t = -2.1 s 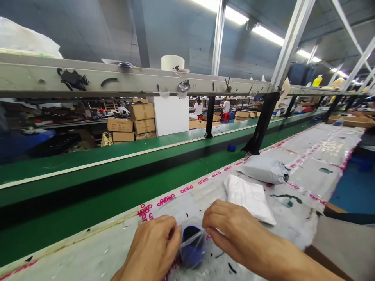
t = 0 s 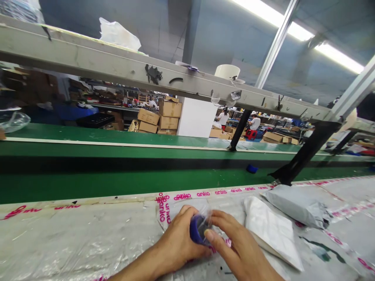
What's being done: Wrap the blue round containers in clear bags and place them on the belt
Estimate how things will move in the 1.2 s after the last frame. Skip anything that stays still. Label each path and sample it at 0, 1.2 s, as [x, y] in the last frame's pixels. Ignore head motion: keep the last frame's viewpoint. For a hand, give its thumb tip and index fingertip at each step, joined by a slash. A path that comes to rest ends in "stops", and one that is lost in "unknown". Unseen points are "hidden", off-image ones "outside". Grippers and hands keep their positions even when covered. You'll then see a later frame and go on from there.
right hand: [208, 233]/[205, 222] [220, 218]/[223, 211]

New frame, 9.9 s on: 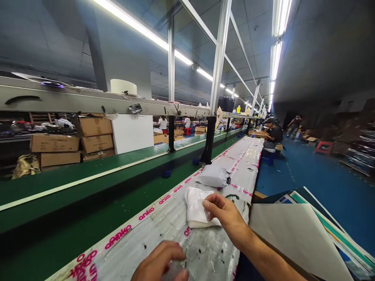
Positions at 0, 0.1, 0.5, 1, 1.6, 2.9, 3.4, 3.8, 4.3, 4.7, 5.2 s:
blue round container: [167, 173] [167, 173] [167, 173] [167, 173] [167, 173] [167, 173] [167, 173] [151, 182] [144, 177] [127, 232] [137, 224]
clear plastic bag: [206, 211] [202, 216] [177, 245] [152, 254] [145, 250] [129, 236] [130, 240] [122, 227] [114, 230] [117, 227] [121, 229]
right hand: [203, 201]/[205, 206] [199, 207]/[202, 213] [167, 226]/[173, 230] [153, 233]/[159, 234] [162, 236]/[152, 242] [151, 252]/[136, 233] [152, 245]/[138, 233] [150, 181]/[153, 175] [139, 179]/[145, 172] [132, 240]/[129, 214] [132, 237]/[140, 207]

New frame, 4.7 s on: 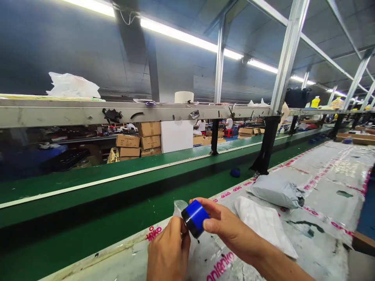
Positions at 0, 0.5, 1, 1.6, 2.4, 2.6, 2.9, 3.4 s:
blue round container: [195, 218] [197, 216] [206, 221] [186, 234] [194, 246] [195, 252] stops
clear plastic bag: [180, 211] [186, 214] [197, 227] [185, 243] [189, 247] [194, 258] [197, 252] [195, 261]
left hand: [176, 233]/[182, 234] [188, 232]/[189, 239] [186, 241]/[178, 208] [201, 244]/[199, 227] [211, 257]/[202, 230] [218, 272]/[208, 231] [214, 267]/[208, 235] [200, 239]/[201, 244]
right hand: [206, 227]/[193, 203] [199, 224]/[198, 201] [203, 232]/[204, 206] [205, 237]/[195, 228] [191, 257]/[194, 260] [191, 247]/[195, 252] [188, 233]/[194, 240] [203, 248]/[202, 239]

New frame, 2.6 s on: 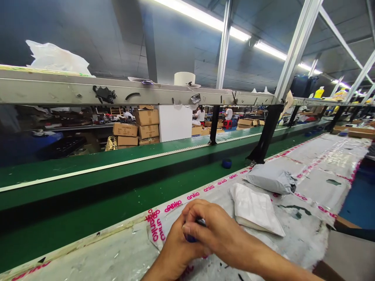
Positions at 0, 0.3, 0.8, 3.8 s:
blue round container: [193, 230] [193, 232] [192, 233] [222, 222]
clear plastic bag: [190, 236] [193, 230] [192, 238] [214, 228]
left hand: [213, 247]/[204, 213] [209, 243]/[204, 217] [197, 220]/[197, 224] unknown
right hand: [188, 227]/[192, 230] [185, 214]/[191, 221] [200, 227]/[199, 219] [221, 231]/[217, 228]

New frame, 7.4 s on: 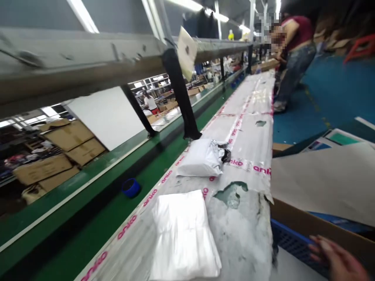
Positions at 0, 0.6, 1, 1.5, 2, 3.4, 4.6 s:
clear plastic bag: hidden [180, 230] [180, 230] [180, 230] [175, 244] outside outside

